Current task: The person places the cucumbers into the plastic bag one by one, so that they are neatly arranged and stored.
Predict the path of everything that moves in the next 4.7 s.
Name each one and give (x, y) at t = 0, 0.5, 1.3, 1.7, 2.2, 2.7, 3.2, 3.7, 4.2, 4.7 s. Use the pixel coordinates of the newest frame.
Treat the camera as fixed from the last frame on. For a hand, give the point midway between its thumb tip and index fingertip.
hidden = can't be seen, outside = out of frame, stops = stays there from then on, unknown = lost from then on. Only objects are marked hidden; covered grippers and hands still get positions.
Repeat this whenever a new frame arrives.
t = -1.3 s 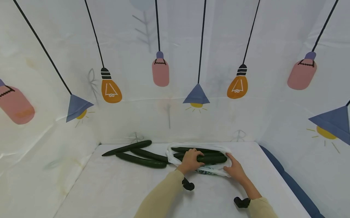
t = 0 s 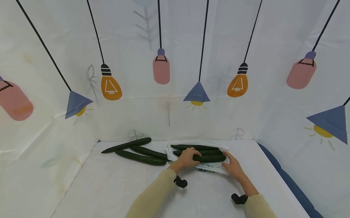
curved dark green cucumber: (141, 159) (141, 159) (141, 159) (141, 159) (140, 159) (141, 158) (139, 162) (136, 165) (133, 166) (138, 159)
left hand: (202, 162) (199, 163) (172, 158) (154, 156) (143, 159) (138, 160) (136, 164) (134, 168) (132, 168) (137, 162)

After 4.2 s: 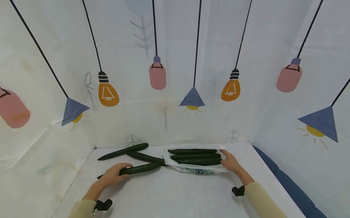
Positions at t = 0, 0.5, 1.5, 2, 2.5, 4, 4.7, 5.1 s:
curved dark green cucumber: (131, 171) (136, 164) (154, 152) (167, 151) (176, 149) (190, 149) (194, 150) (195, 150)
left hand: (130, 173) (135, 167) (154, 154) (167, 153) (177, 151) (192, 151) (196, 152) (198, 152)

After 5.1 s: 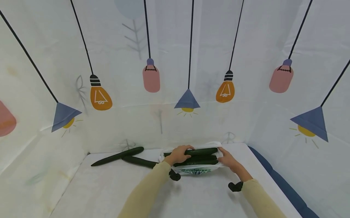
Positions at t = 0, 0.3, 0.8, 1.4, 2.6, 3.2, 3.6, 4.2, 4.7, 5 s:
dark green cucumber: (142, 162) (142, 162) (142, 162) (142, 162) (142, 162) (142, 162) (142, 162) (146, 161) (144, 165) (140, 171)
left hand: (194, 155) (194, 155) (193, 156) (193, 156) (185, 155) (174, 154) (162, 155) (152, 162) (145, 170) (147, 172)

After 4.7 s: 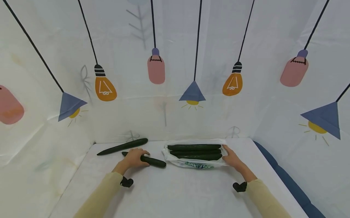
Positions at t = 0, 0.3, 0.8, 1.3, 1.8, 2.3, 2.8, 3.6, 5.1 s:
dark green cucumber: (144, 159) (141, 163) (143, 160) (145, 157) (149, 153) (158, 148) (166, 147) (182, 148) (195, 150)
left hand: (149, 162) (150, 164) (152, 159) (154, 156) (158, 153) (166, 149) (174, 147) (190, 149) (203, 153)

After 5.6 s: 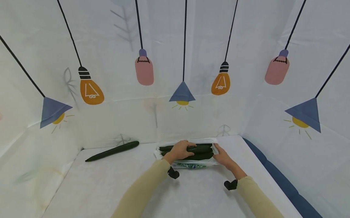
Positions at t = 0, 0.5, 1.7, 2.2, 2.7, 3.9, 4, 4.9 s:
left hand: (197, 152) (198, 153) (185, 155) (176, 156) (156, 160) (115, 161) (114, 159) (116, 147)

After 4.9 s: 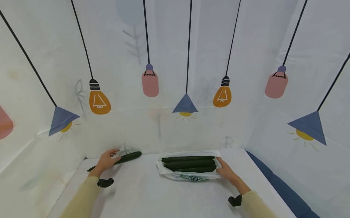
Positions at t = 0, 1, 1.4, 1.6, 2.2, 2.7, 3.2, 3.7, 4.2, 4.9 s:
long tapered cucumber: (116, 161) (116, 162) (116, 165) (116, 166) (122, 166) (131, 161) (148, 155) (160, 151) (168, 151) (176, 153)
left hand: (119, 156) (120, 161) (122, 166) (123, 167) (128, 166) (138, 162) (154, 157) (166, 152) (174, 152) (182, 155)
right hand: (220, 165) (219, 166) (220, 165) (220, 165) (219, 164) (217, 159) (216, 155) stops

